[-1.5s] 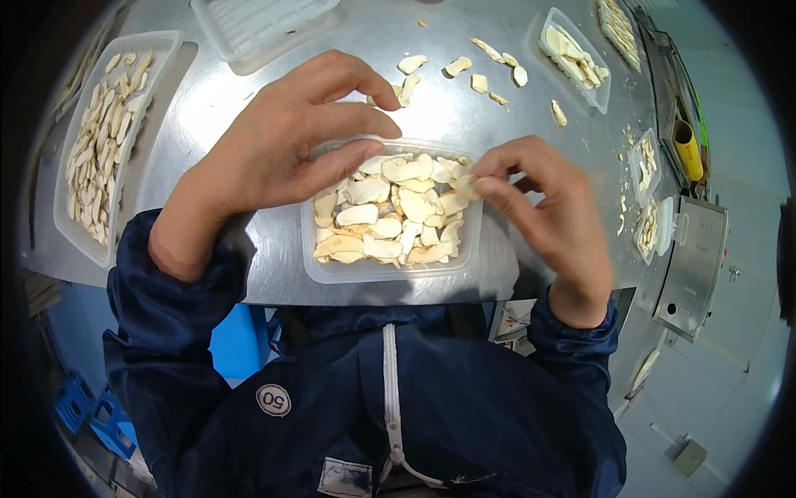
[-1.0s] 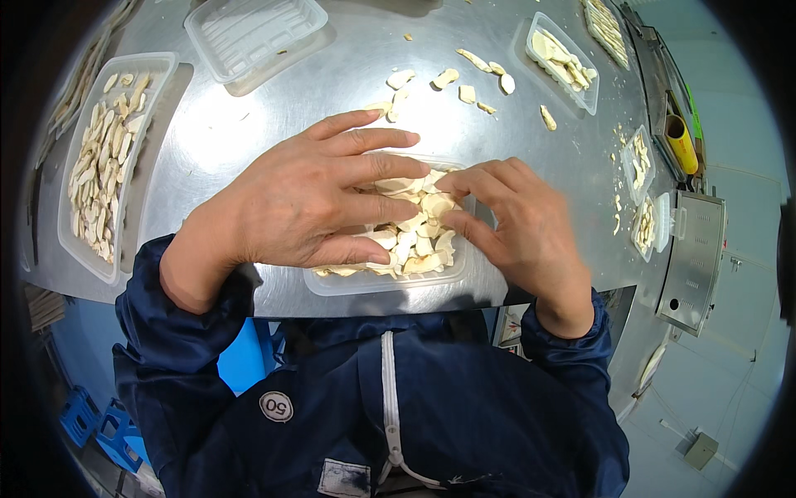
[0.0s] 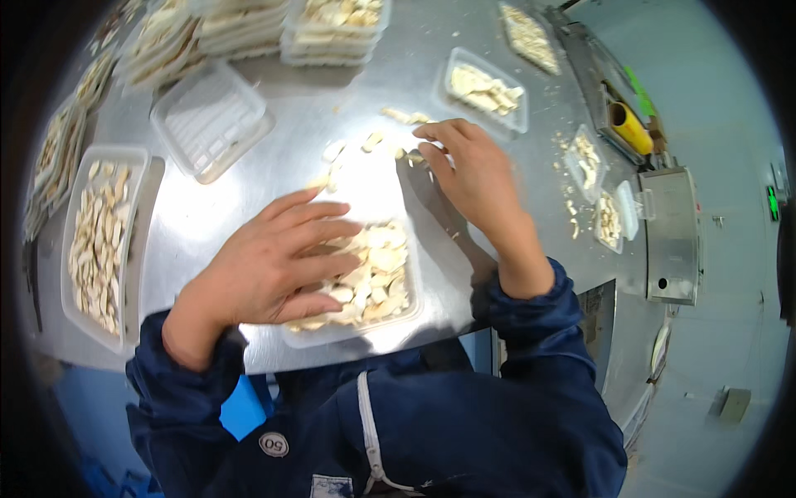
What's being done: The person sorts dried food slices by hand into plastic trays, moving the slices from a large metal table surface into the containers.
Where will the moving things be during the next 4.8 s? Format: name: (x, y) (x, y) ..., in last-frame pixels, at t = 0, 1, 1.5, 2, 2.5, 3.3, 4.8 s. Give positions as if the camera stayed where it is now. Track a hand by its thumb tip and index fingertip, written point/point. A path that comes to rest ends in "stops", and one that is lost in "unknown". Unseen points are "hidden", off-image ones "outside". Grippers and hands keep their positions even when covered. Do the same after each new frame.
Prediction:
oval dried slice: (411, 169) (382, 263) hidden hidden hidden hidden hidden
elongated dried slice: (474, 149) (474, 149) (474, 149) (475, 161) (466, 164) (426, 259) (408, 284)
left hand: (338, 310)/(345, 265) (341, 311)/(349, 260) (338, 313)/(343, 266) (325, 289)/(336, 253) (320, 286)/(333, 249) (337, 302)/(339, 252) (336, 328)/(356, 275)
right hand: (424, 153)/(419, 142) (401, 265)/(394, 253) (426, 219)/(424, 208) (470, 164)/(477, 160) (467, 169)/(469, 166) (431, 260)/(429, 236) (459, 265)/(454, 249)

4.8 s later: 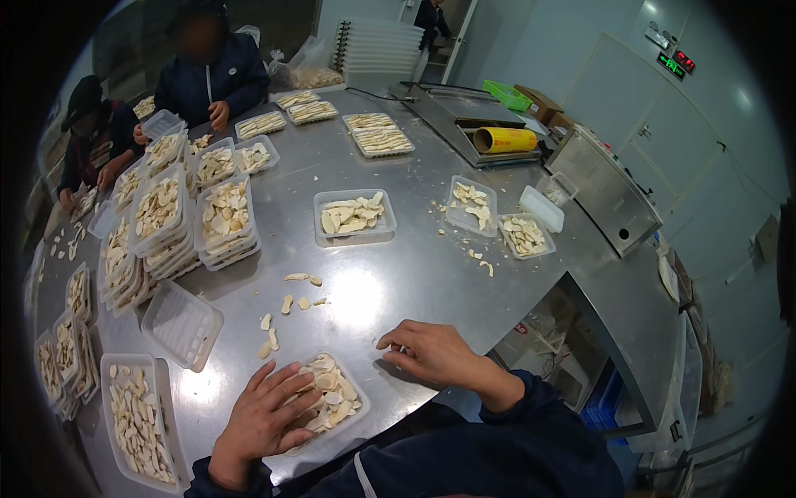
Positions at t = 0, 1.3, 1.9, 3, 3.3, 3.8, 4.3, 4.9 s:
square dried slice: (303, 303) (303, 303) (319, 309) (504, 110) (337, 315) (361, 328) (414, 327) (395, 309)
left hand: (321, 437)/(318, 396) (322, 430)/(316, 388) (285, 386)/(283, 361) (268, 382)/(270, 363) (271, 383)/(273, 364) (271, 383)/(272, 364) (259, 381)/(263, 365) (229, 361)/(239, 348)
right hand: (390, 357)/(384, 347) (344, 315)/(340, 312) (317, 302)/(314, 293) (509, 116)/(506, 99) (355, 304)/(326, 283) (374, 325)/(355, 315) (417, 326)/(410, 314) (398, 313)/(396, 298)

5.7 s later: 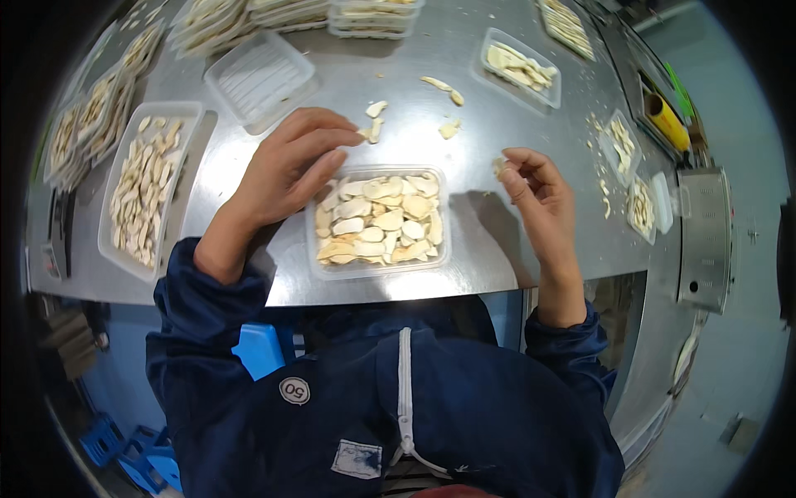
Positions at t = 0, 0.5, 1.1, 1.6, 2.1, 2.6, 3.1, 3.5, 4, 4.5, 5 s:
curved dried slice: (448, 129) (448, 129) (448, 129) (444, 135) (362, 194) hidden hidden hidden hidden hidden hidden
small oval dried slice: (456, 97) (456, 97) (456, 97) (456, 97) (456, 97) (456, 97) (453, 99) (373, 187) hidden hidden hidden
yellowish dried slice: hidden hidden hidden (359, 137) (359, 137) (359, 137) (359, 137) (359, 137) (368, 132) (376, 128) (391, 114)
left hand: (335, 156)/(352, 142) (349, 169)/(364, 153) (358, 203)/(373, 181) (347, 181)/(356, 162) (341, 163)/(350, 145) (338, 164)/(349, 146) (331, 157)/(341, 142) (336, 162)/(347, 144) (342, 165)/(351, 147) (331, 139)/(342, 120) (91, 407)/(85, 409)
right hand: (494, 177)/(492, 157) (401, 188)/(394, 176) (394, 218)/(394, 207) (456, 131)/(453, 126) (380, 196)/(374, 186) (353, 226)/(349, 215) (456, 102)/(459, 97) (383, 181)/(382, 171) (372, 198)/(369, 188) (373, 139)/(373, 127) (400, 119)/(394, 113)

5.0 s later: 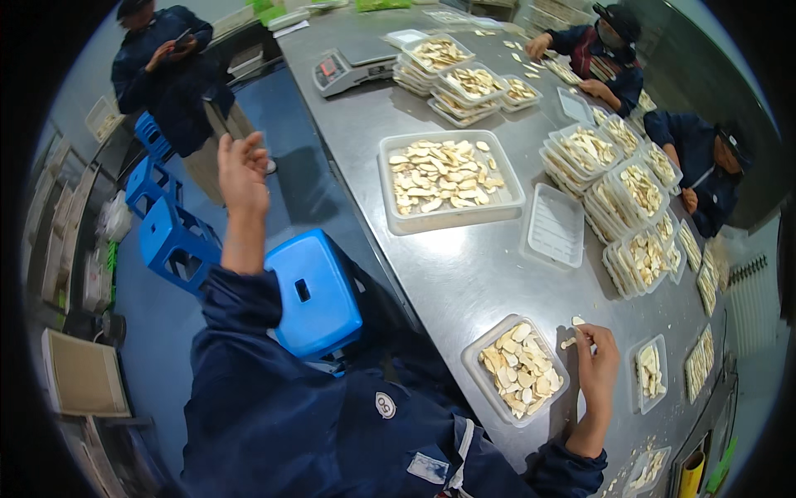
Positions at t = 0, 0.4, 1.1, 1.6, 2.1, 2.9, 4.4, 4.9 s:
yellowish dried slice: (581, 330) (599, 358) (521, 357) hidden hidden hidden hidden hidden
long thin dried slice: (609, 337) (609, 337) (609, 337) (609, 337) (609, 337) (609, 337) (609, 337) (563, 375)
left hand: (243, 140)/(232, 128) (209, 131)/(208, 122) (476, 360)/(493, 349) (489, 391)/(512, 358) (472, 338)/(490, 309) (475, 378)/(489, 354) (484, 380)/(503, 349) (483, 390)/(510, 367)
right hand: (580, 337)/(581, 331) (600, 360)/(602, 355) (530, 370)/(531, 362) (521, 375)/(528, 365) (572, 346)/(574, 337) (551, 350)/(555, 345) (594, 357)/(600, 351) (570, 384)/(575, 375)

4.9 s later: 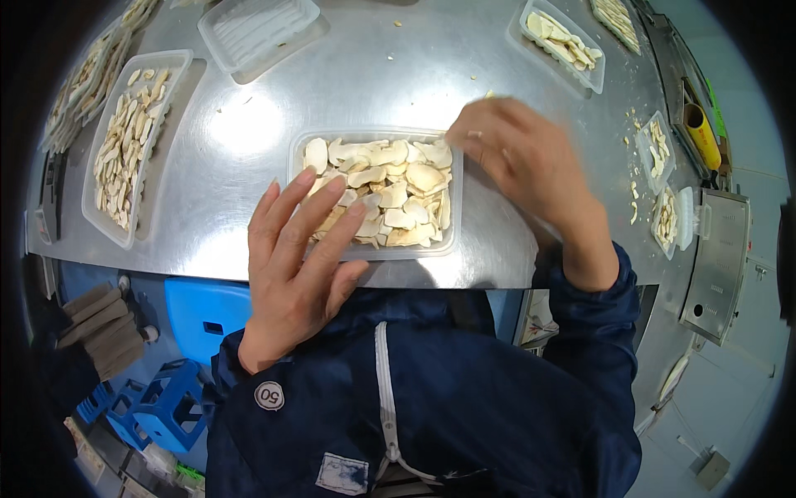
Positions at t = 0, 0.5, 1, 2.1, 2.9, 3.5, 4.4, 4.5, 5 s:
long thin dried slice: (445, 136) (409, 156) hidden hidden hidden hidden hidden hidden hidden
left hand: (366, 263)/(359, 208) (392, 246)/(377, 186) (414, 250)/(395, 172) (428, 266)/(424, 172) (420, 298)/(418, 198) (419, 294)/(417, 193) unknown
right hand: (468, 137)/(462, 122) (430, 162)/(419, 147) (433, 170)/(435, 152) (447, 228)/(449, 204) (453, 196)/(451, 174) (426, 215)/(424, 143) (447, 209)/(441, 161) (454, 211)/(451, 168) (448, 233)/(451, 196)

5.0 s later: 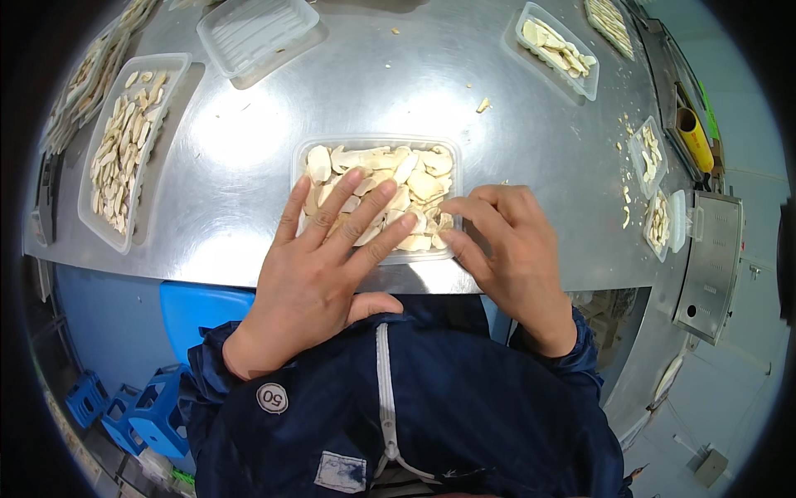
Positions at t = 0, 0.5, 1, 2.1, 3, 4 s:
small clear plastic tray: (557, 50) (557, 50) (557, 50) (557, 50) (551, 49) (465, 51)
batch of long dried slices: (556, 47) (556, 47) (556, 47) (556, 47) (556, 49) (475, 84)
left hand: (405, 316)/(409, 219) (389, 300)/(387, 210) (359, 275)/(330, 175) (285, 236)/(276, 177) (397, 136)/(410, 100) (370, 72)/(381, 17)
right hand: (446, 240)/(449, 204) (388, 286)/(401, 187) (425, 253)/(456, 157) (492, 173)/(495, 139) (580, 75)/(589, 80) (525, 69)/(532, 59)

